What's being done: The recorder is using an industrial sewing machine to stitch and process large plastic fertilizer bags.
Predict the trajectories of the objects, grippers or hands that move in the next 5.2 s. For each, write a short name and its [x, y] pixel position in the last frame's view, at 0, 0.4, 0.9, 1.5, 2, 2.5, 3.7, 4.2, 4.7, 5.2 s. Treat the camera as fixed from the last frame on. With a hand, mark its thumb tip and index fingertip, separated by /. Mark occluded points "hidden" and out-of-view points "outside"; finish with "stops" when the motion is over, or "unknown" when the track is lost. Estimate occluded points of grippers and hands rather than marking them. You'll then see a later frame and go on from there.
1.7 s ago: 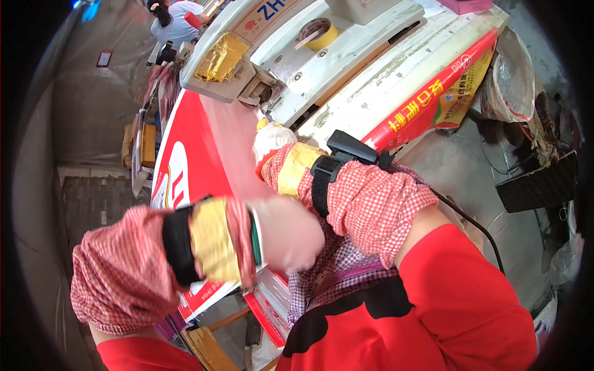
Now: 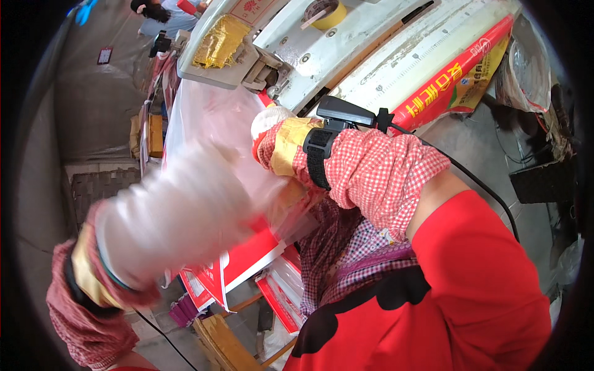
red and white LUXI fertilizer bag: [213, 139] [207, 146] [190, 144] [157, 141] [141, 185] [203, 248] [289, 314] [307, 293] [317, 289] [293, 298]
left hand: [247, 232]/[238, 203] [293, 215]/[290, 207] [253, 190]/[256, 184] [266, 113]/[265, 110] [153, 265]/[143, 259] [205, 302]/[197, 299] [361, 337]/[363, 335] [361, 332]/[367, 333] [346, 330]/[352, 334] [304, 323]/[297, 327]
right hand: [279, 150]/[283, 149] [270, 146]/[272, 143] [284, 135]/[290, 133] [266, 117]/[259, 114] [253, 172]/[254, 164] [271, 283]/[269, 277] [294, 269]/[297, 262] [309, 235]/[312, 227] [301, 276]/[304, 271] [294, 259]/[295, 262]

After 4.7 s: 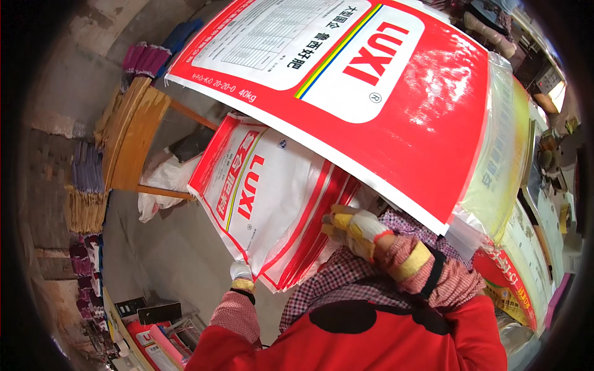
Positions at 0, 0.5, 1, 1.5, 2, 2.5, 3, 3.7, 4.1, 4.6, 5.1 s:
red and white LUXI fertilizer bag: [269, 197] [263, 192] [356, 299] stops
red and white LUXI fertilizer bag: [353, 70] [353, 70] [361, 61] [361, 58] [355, 58] [352, 70] [339, 111] [326, 104] [346, 83] [386, 100] [392, 115]
left hand: [245, 257]/[243, 264] [242, 224]/[229, 218] [463, 183]/[460, 169] [471, 155]/[463, 161] [473, 103]/[467, 109] [382, 260]/[384, 262] [510, 176]/[518, 162] [501, 76]/[502, 72] [526, 34]/[520, 25] unknown
right hand: [337, 215]/[332, 208] [413, 238]/[398, 232] [490, 226]/[479, 221] [472, 162]/[475, 159] [473, 174]/[476, 161] [466, 110]/[464, 103] [475, 100]/[472, 81] [438, 135]/[430, 114] [341, 206]/[331, 180] [492, 222]/[494, 211] [494, 212]/[494, 195]

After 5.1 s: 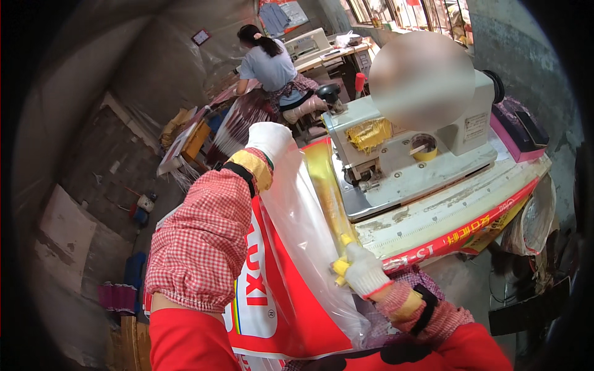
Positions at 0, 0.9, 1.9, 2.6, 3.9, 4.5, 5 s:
red and white LUXI fertilizer bag: [269, 264] [325, 283] [328, 273] [338, 261] [309, 221] [307, 209] [309, 224]
left hand: [283, 142]/[281, 140] [330, 180]/[333, 177] [337, 180]/[338, 178] [359, 206]/[368, 201] [330, 339]/[325, 331] [307, 263]/[301, 248] [356, 323]/[352, 320]
right hand: [333, 262]/[336, 249] [391, 287]/[384, 281] [392, 290]/[388, 279] [356, 209]/[359, 204] [338, 219]/[338, 210] [336, 213]/[339, 204] [344, 237]/[343, 231]

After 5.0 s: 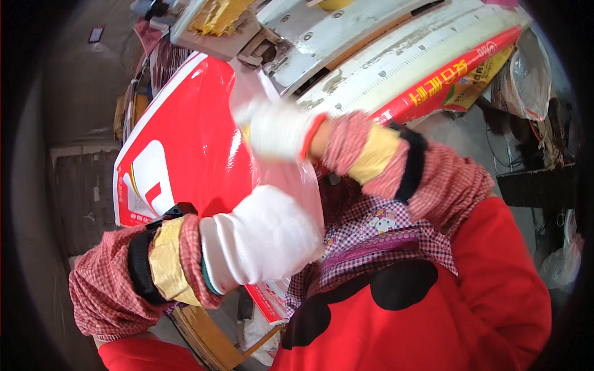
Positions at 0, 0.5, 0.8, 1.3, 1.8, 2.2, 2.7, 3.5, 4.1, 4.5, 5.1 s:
red and white LUXI fertilizer bag: [200, 153] [201, 151] [190, 129] [195, 145] [195, 135] [196, 133] [206, 142] [162, 112] [154, 137] [139, 164] [230, 216]
left hand: [305, 251]/[301, 247] [300, 257]/[300, 252] [287, 208]/[269, 195] [298, 240]/[293, 236] [216, 236]/[203, 214] [307, 224]/[296, 212] [208, 117]/[210, 105] [240, 98]/[239, 99] [190, 184]/[192, 181] [124, 238]/[125, 234] [212, 295]/[206, 301]
right hand: [262, 141]/[262, 133] [272, 116]/[274, 112] [269, 121]/[272, 105] [273, 130]/[275, 118] [274, 131]/[277, 129] [272, 132]/[270, 128] [269, 120]/[272, 116] [261, 113]/[253, 89] [256, 124]/[241, 91] [238, 122]/[239, 115] [283, 303]/[283, 294]

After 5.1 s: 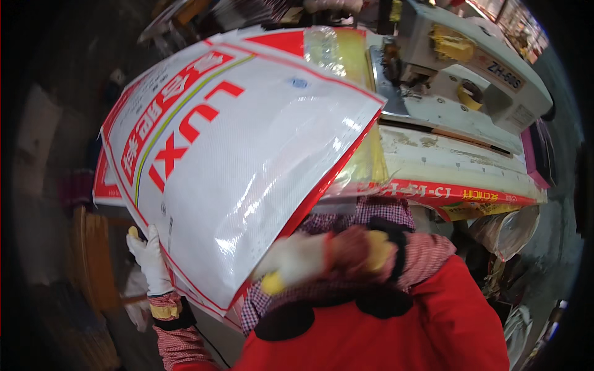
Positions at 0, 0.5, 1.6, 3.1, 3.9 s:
red and white LUXI fertilizer bag: [237, 158] [195, 234] [208, 263] [224, 288] [224, 288]
red and white LUXI fertilizer bag: [269, 45] [269, 45] [269, 45] [212, 109] [192, 113]
left hand: [150, 226]/[135, 227] [189, 282]/[205, 274] [241, 325]/[248, 331] [297, 135]/[294, 133] [243, 223]/[238, 217]
right hand: [267, 288]/[260, 277] [387, 76]/[326, 103] [237, 201]/[243, 201] [320, 126]/[333, 113] [269, 96]/[262, 96]

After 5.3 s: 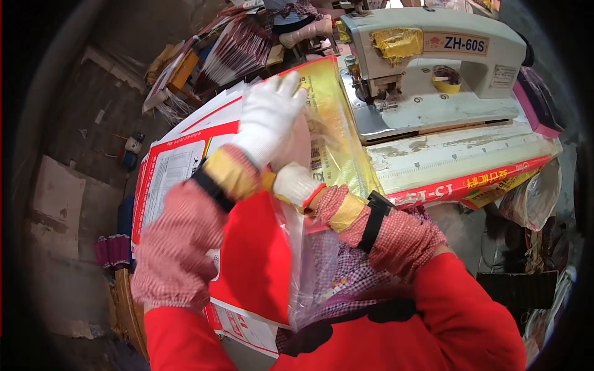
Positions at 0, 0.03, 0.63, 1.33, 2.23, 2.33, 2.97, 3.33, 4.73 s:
red and white LUXI fertilizer bag: [227, 227] [231, 227] [242, 234] [236, 190] [229, 198] [248, 217] [302, 224] [298, 226] [273, 161]
left hand: [295, 117]/[302, 98] [298, 111]/[306, 96] [283, 100]/[282, 97] [242, 25]/[236, 23] [244, 24]/[241, 23] [282, 34]/[277, 35] [347, 95]/[349, 91] [340, 101]/[343, 99] [416, 196]/[410, 204]
right hand: [258, 182]/[267, 173] [260, 184]/[270, 178] [278, 220]/[276, 208] [345, 204]/[354, 176] [270, 187]/[265, 185] [283, 186]/[277, 186] [412, 226]/[404, 208] [410, 240]/[408, 234] [365, 125]/[347, 104]

